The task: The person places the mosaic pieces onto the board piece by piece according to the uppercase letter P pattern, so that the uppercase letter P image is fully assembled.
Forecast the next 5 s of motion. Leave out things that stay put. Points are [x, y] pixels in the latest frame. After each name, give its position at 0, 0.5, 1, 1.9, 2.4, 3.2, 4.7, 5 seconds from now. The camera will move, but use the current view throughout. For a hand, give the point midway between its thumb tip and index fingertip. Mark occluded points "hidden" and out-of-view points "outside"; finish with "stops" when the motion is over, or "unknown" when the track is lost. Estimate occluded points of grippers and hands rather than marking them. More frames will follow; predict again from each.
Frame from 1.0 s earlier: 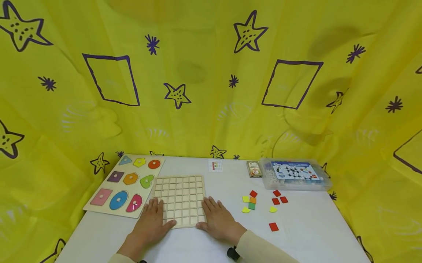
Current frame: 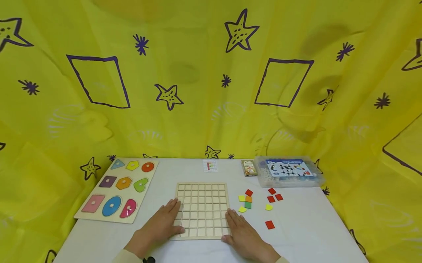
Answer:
yellow mosaic piece: [269, 207] [269, 207] [269, 207] [269, 207] [269, 207] [267, 208] [249, 188] [235, 183]
right hand: [227, 228] [226, 227] [226, 227] [229, 225] [267, 201] [270, 210] [253, 189] [240, 184]

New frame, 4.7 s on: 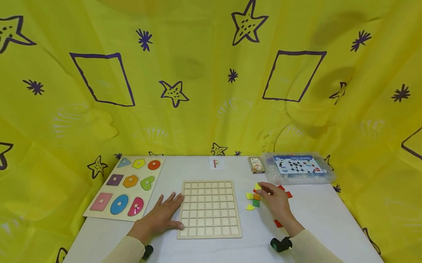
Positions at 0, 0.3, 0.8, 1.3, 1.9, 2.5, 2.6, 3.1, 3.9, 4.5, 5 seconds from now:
yellow mosaic piece: [257, 186] [243, 181] [224, 180] [216, 185] [215, 189] stops
right hand: [262, 187] [248, 182] [227, 181] [219, 186] [217, 190] [217, 191] [217, 191] [217, 192] [218, 189] [228, 185] [260, 193]

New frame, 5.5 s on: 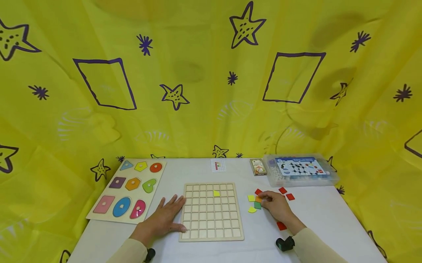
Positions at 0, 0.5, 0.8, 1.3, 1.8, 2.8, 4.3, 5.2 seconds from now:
orange square mosaic piece: [258, 199] [267, 202] [267, 202] [268, 197] [257, 190] [232, 185] [211, 188] [209, 192]
right hand: [264, 201] [274, 203] [273, 204] [273, 199] [263, 191] [237, 186] [215, 189] [214, 194]

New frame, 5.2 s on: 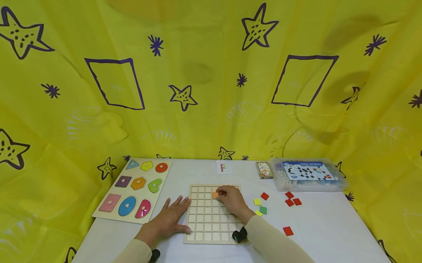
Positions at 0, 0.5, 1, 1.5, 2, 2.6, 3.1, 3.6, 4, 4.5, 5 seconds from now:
red square mosaic piece: [264, 196] [264, 196] [264, 196] [264, 196] [264, 196] [264, 196] [264, 196] [265, 197] [265, 197] [263, 193] [254, 189]
right hand: [219, 196] [219, 196] [220, 192] [224, 190] [245, 191] [267, 197] [270, 197] [270, 199] [270, 199] [268, 194] [259, 190]

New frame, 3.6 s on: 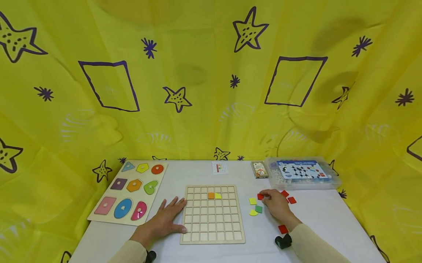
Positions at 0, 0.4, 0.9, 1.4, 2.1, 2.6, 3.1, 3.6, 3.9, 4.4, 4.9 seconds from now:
red square mosaic piece: [260, 197] [260, 196] [258, 192] [249, 189] [232, 186] [222, 186] [216, 186] [211, 187] [209, 189] [206, 191] [205, 193]
right hand: [265, 198] [266, 198] [263, 193] [254, 189] [237, 187] [226, 187] [220, 187] [215, 188] [212, 189] [209, 192] [208, 194]

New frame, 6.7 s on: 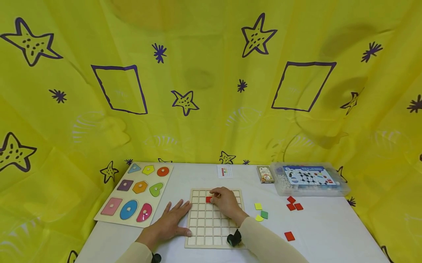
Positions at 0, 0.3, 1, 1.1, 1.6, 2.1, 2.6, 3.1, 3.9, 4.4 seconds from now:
red square mosaic piece: [298, 206] [298, 206] [298, 206] [298, 206] [298, 206] [298, 206] [298, 206] [298, 206] [292, 212] [291, 211]
red square mosaic piece: [291, 207] [291, 207] [291, 207] [291, 207] [291, 207] [291, 207] [291, 207] [291, 207] [284, 211] [283, 212]
right hand: [213, 198] [214, 197] [218, 190] [219, 190] [225, 191] [251, 193] [290, 196] [305, 205] [295, 213] [296, 213]

